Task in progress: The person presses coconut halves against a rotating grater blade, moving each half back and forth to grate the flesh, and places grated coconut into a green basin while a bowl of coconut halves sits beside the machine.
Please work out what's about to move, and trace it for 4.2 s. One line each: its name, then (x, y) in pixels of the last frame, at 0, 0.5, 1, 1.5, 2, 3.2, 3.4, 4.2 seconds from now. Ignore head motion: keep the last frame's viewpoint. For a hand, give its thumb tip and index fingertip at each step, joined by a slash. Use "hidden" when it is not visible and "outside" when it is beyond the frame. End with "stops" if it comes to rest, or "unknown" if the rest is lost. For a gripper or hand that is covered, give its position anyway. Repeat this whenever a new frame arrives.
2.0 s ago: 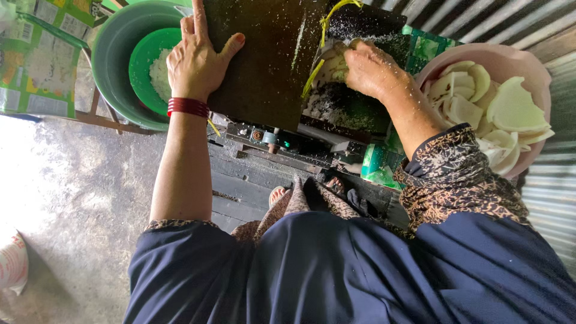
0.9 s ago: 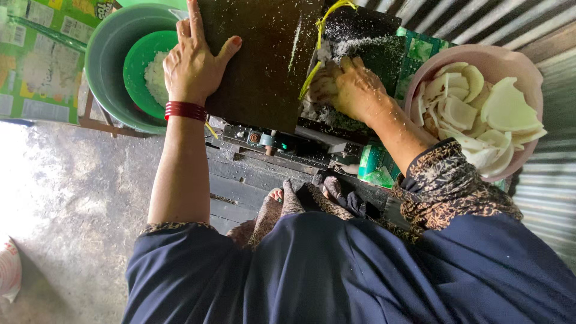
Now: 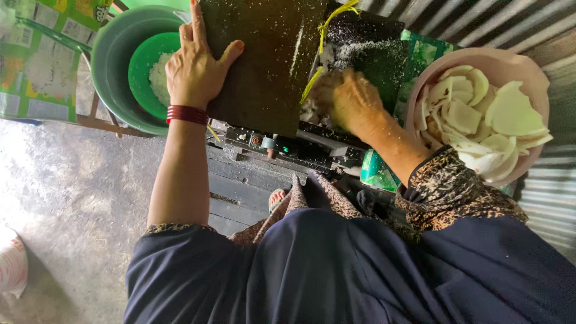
curved white coconut piece: hidden hidden hidden hidden hidden hidden (436, 94) (329, 82)
left hand: (241, 46)/outside (242, 47)/(187, 1) (241, 47)/outside (243, 49)/(187, 2) (240, 47)/(187, 1) (226, 49)/outside (229, 49)/outside (238, 46)/(186, 0)
right hand: (342, 111)/(334, 90) (315, 98)/(320, 86) (332, 102)/(334, 86) (324, 106)/(328, 93) (337, 95)/(338, 96) (439, 51)/(443, 43) (433, 92)/(437, 79) (334, 92)/(339, 58)

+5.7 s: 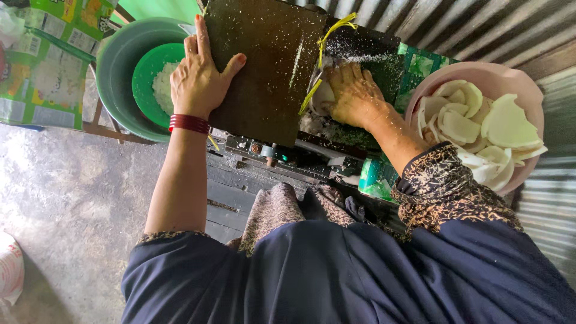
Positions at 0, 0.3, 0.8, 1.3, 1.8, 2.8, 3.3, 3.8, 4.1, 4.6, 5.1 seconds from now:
curved white coconut piece: (326, 94) (323, 93) (329, 92) (323, 98) (328, 97) (320, 103) (323, 96) (322, 98) (324, 99) (323, 98) (318, 103)
right hand: (326, 107)/(330, 68) (322, 106)/(330, 65) (333, 110)/(342, 75) (329, 114)/(333, 78) (324, 122)/(344, 79) (323, 126)/(330, 90) (345, 112)/(347, 95) (327, 113)/(332, 95) (324, 116)/(334, 100) (323, 116)/(336, 101) (320, 118)/(327, 108)

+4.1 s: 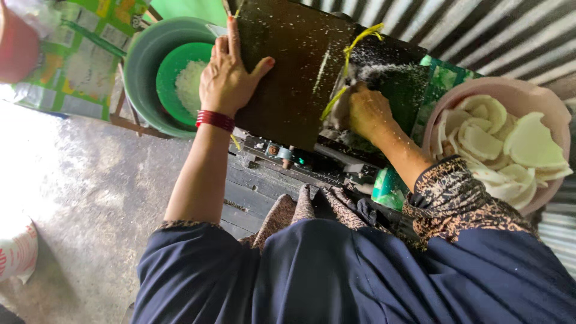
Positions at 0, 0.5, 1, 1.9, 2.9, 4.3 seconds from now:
right hand: (341, 123)/(352, 107) (340, 123)/(355, 108) (337, 125)/(345, 115) (353, 117)/(358, 92) (361, 122)/(363, 119) (337, 124)/(351, 120)

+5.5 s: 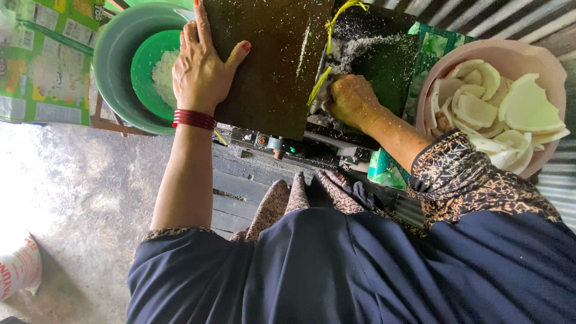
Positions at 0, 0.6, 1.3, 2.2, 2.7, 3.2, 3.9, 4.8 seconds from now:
squarish white coconut piece: (475, 110) (475, 110) (475, 110) (483, 112) (347, 65) (337, 68) (331, 75) (331, 77)
left hand: (248, 46)/outside (246, 42)/(193, 1) (246, 42)/(197, 8) (227, 51)/(177, 1) (242, 41)/outside (243, 45)/outside stops
right hand: (329, 103)/(336, 99) (324, 101)/(329, 94) (328, 99)/(336, 99) (472, 95)/(475, 80) (346, 71)/(343, 62) (356, 78)/(364, 84) (335, 77)/(337, 53) (339, 81)/(343, 55)

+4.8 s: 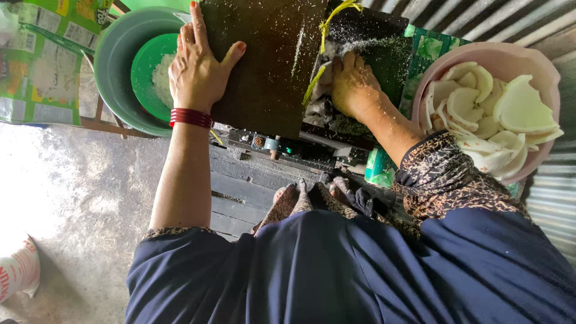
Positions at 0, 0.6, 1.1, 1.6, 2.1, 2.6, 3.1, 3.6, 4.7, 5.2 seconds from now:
squarish white coconut piece: (327, 79) (327, 81) (324, 86) (324, 84) (323, 88) (321, 88) (330, 80) (325, 87) (324, 86) (319, 90)
right hand: (335, 83)/(339, 58) (330, 92)/(343, 83) (325, 100)/(337, 87) (326, 104)/(340, 84) (333, 96)/(335, 85) (324, 100)/(332, 89) (340, 75)/(328, 55) (333, 102)/(334, 75) (317, 94)/(333, 94) (317, 97)/(327, 91)

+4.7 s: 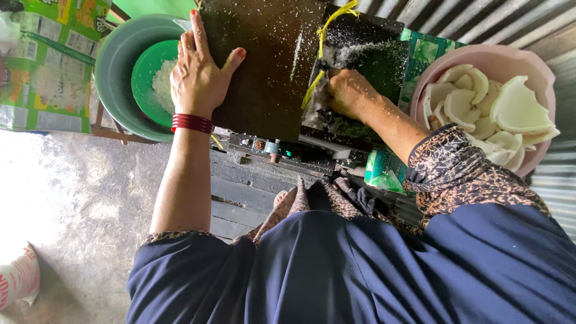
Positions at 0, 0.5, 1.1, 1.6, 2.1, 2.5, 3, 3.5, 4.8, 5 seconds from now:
large white coconut half: (519, 108) (519, 108) (519, 108) (519, 108) (519, 108) (504, 107) (506, 35) (343, 93) (333, 87) (332, 86)
left hand: (243, 53)/(187, 11) (245, 51)/(187, 7) (244, 49)/(187, 6) (239, 55)/(187, 11) (223, 58)/(174, 11) (223, 58)/(173, 12) (237, 48)/(183, 2) (241, 48)/(186, 4) stops
right hand: (316, 97)/(332, 98) (316, 101)/(326, 95) (312, 92)/(323, 92) (318, 99)/(317, 94) (474, 58)/(476, 41) (518, 99)/(571, 70) (516, 48)/(551, 11) (343, 109)/(348, 66) (325, 102)/(325, 59) (324, 103)/(326, 58)

